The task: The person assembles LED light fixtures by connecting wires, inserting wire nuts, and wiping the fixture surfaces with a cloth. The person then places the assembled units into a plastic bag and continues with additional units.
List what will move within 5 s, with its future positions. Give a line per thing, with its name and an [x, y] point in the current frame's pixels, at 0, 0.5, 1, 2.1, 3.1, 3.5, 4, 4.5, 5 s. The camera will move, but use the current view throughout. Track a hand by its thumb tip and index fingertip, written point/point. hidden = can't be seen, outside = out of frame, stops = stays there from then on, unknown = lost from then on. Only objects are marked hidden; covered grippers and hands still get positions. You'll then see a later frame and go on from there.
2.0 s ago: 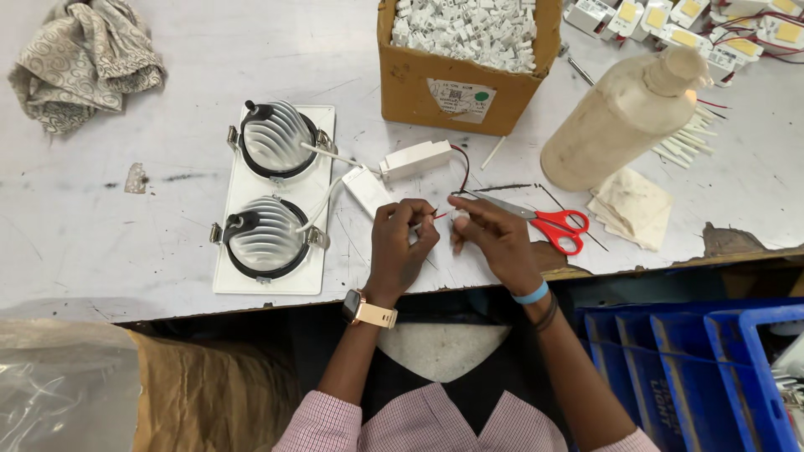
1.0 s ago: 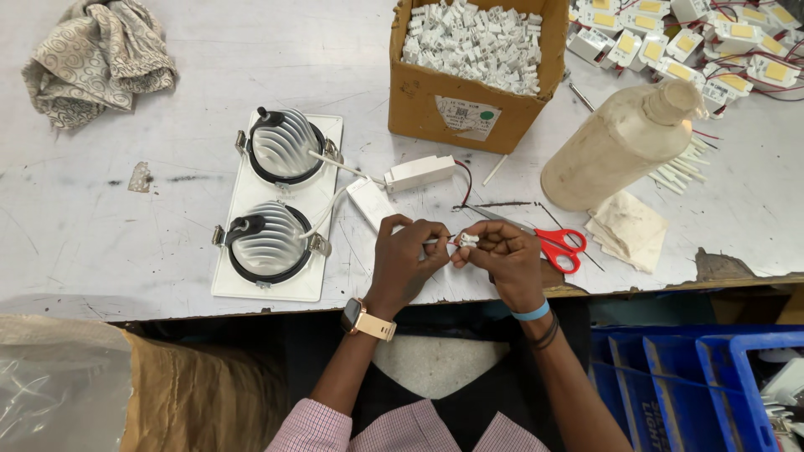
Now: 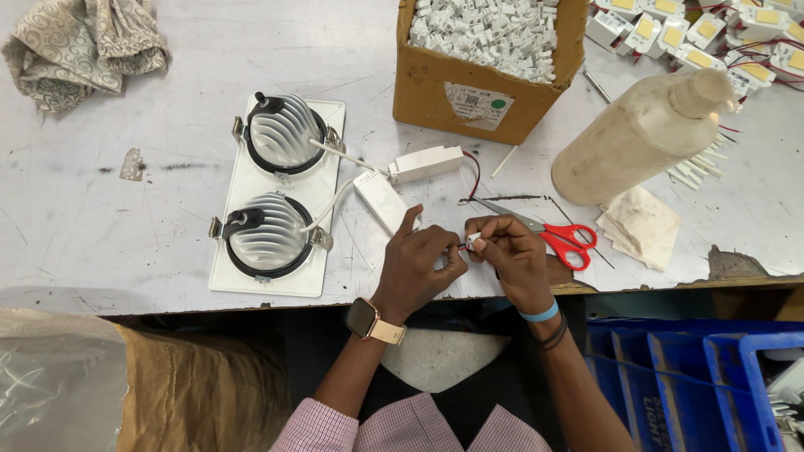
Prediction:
white LED driver with wires: [382, 202] [376, 198] [353, 200] [343, 214] stops
white LED driver with wires: [426, 163] [426, 163] [431, 173] [401, 223] [389, 214] [389, 215] [388, 216] [388, 217] [398, 221]
small white wire connector: [474, 240] [462, 243] hidden hidden hidden [370, 314] [370, 314] [370, 314] hidden
thin white wire sleeve: [505, 161] [505, 161] [505, 161] [505, 161] [509, 219] [497, 221] [493, 227] [503, 231] [475, 246]
left hand: [453, 250]/[453, 245] [454, 249]/[448, 248] [420, 245]/[422, 228] [452, 253]/[468, 218] [454, 235]/[451, 230] [456, 238]/[453, 237] [456, 240]/[454, 240] [443, 250]/[452, 218] [391, 239]/[424, 204]
right hand: [477, 242]/[482, 233] [462, 252]/[466, 244] [468, 183]/[472, 179] [481, 242]/[473, 232] [504, 226]/[498, 223] [491, 227]/[482, 218] [486, 232]/[480, 221] [489, 238]/[488, 228] [463, 246]/[467, 235]

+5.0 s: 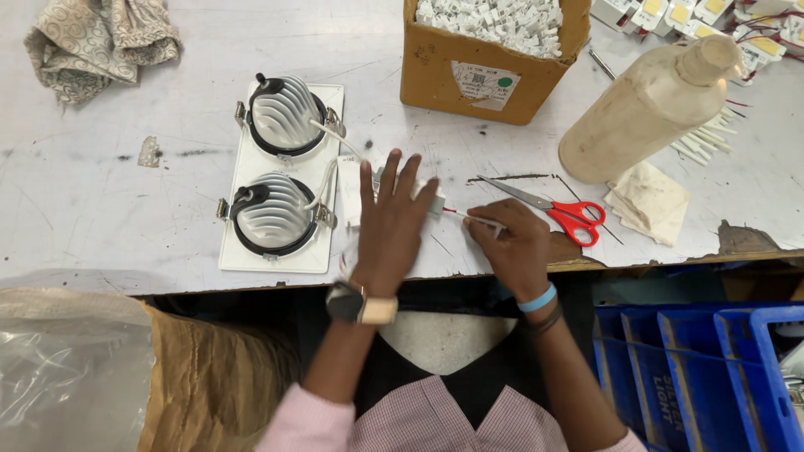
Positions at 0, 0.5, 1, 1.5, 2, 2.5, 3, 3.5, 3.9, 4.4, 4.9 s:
small white wire connector: hidden hidden hidden hidden hidden [482, 220] [514, 212] [500, 224] [499, 222] stops
thin white wire sleeve: [482, 221] [457, 223] [469, 226] [431, 227] [435, 226] [439, 226] [443, 225] [446, 225] [449, 225] stops
left hand: [401, 216]/[432, 181] [411, 216]/[443, 184] [489, 229]/[487, 226] [462, 213]/[460, 201] [458, 210]/[458, 205] [474, 219]/[473, 217] [470, 211]/[468, 211] [473, 216]/[470, 215] [476, 218]/[472, 218] [476, 218]/[472, 218] [479, 223]/[472, 222]
right hand: [471, 222]/[475, 212] [462, 231]/[466, 209] [508, 223]/[509, 222] [502, 37]/[504, 33] [549, 30]/[551, 13] [485, 215]/[481, 216] [500, 229]/[499, 202] [497, 234]/[490, 215] [498, 227]/[488, 222] [490, 220]/[482, 216] [487, 228]/[482, 215]

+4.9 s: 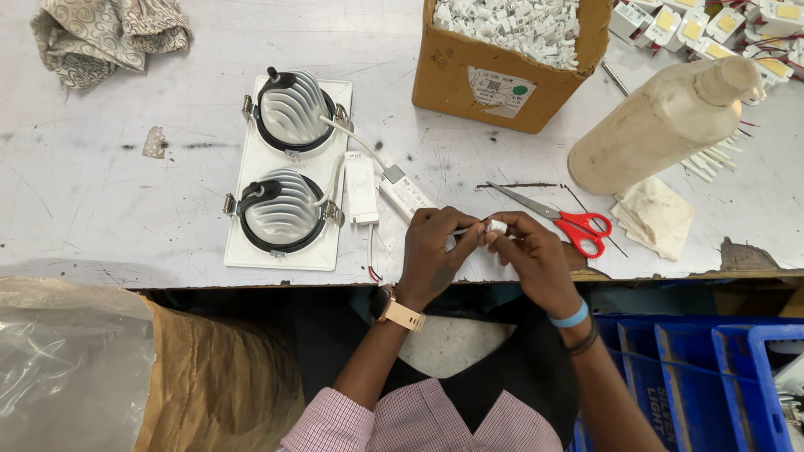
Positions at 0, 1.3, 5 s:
off-white pump bottle: [655, 127] [655, 127] [729, 154]
folded white wiping cloth: [655, 217] [655, 217] [793, 109]
right hand: [490, 234]/[485, 222] [489, 239]/[483, 228] [691, 139]/outside

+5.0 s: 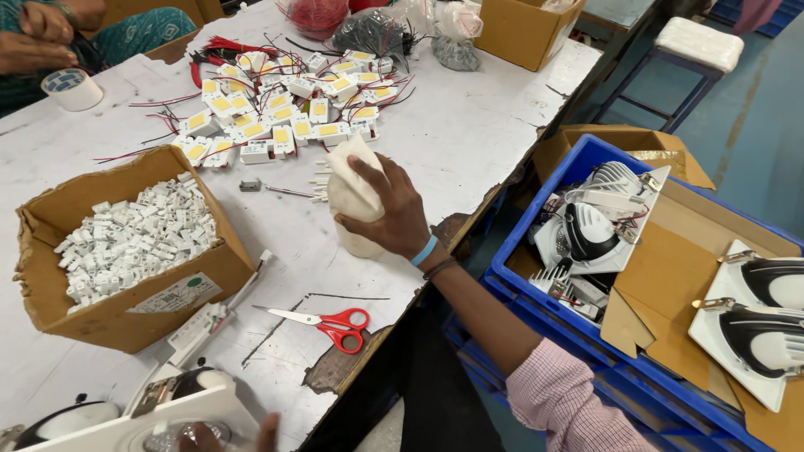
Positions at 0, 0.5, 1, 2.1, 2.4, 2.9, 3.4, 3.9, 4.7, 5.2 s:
white twin LED downlight fixture: hidden hidden [164, 386] [175, 398] [207, 378] [216, 383] [220, 382] [204, 380] [225, 377] [227, 381]
off-white pump bottle: [358, 213] [357, 210] [360, 214] [382, 202] [382, 212] stops
folded white wiping cloth: [356, 172] [345, 162] [348, 173] [379, 173] [324, 205] [190, 390] outside [158, 431] [184, 427] [239, 361]
right hand: [338, 217]/[352, 156] [332, 217]/[343, 152] [337, 213]/[352, 153] [372, 194]/[381, 164] [357, 239]/[347, 196] outside/[109, 426] outside [191, 450]/[135, 443] outside [257, 391]/[205, 375]

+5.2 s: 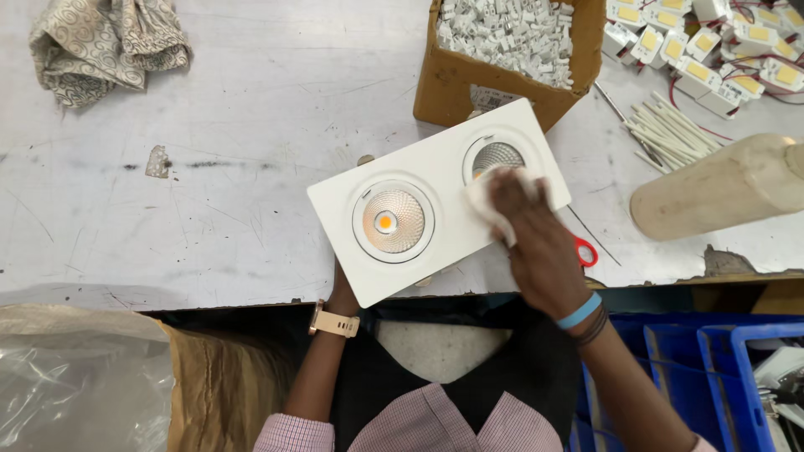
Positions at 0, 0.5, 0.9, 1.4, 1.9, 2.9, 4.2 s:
white twin LED downlight fixture: [438, 201] [443, 196] [436, 191] [437, 185] [442, 184] [442, 203] [391, 187]
folded white wiping cloth: [495, 201] [432, 222] [357, 177] [347, 167] [327, 233] [521, 208] [391, 199]
left hand: [381, 249]/[369, 220] [388, 237]/[368, 205] [379, 227]/[365, 200] [364, 220]/[359, 192] [338, 241]/[349, 193] [372, 244]/[361, 218] [347, 247]/[335, 222]
right hand: [493, 234]/[484, 190] [445, 238]/[434, 198] [356, 215]/[332, 174] [352, 191]/[335, 162] [328, 271]/[298, 226] [502, 246]/[496, 199] [377, 251]/[372, 204]

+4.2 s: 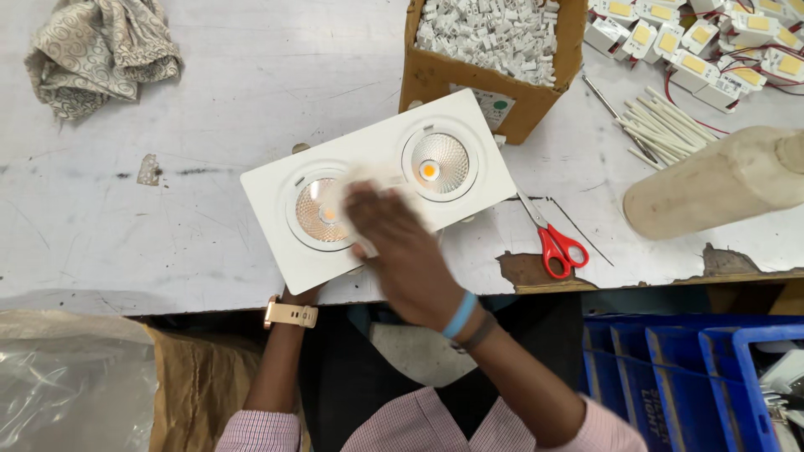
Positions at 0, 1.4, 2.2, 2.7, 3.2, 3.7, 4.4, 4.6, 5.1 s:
white twin LED downlight fixture: [379, 190] [379, 194] [305, 185] [373, 185] [363, 156] stops
folded white wiping cloth: [364, 201] [491, 185] [598, 162] stops
clear plastic bag: hidden hidden hidden hidden hidden [140, 316] [245, 228] [209, 224] [183, 233]
left hand: [338, 250]/[326, 225] [350, 243]/[340, 218] [278, 211]/[235, 179] [370, 190]/[351, 140] [49, 426]/outside outside/[103, 371] [233, 273]/[208, 231] [144, 247]/[149, 229] outside
right hand: [355, 254]/[349, 207] [491, 209]/[488, 171] [540, 214]/[570, 180] unknown

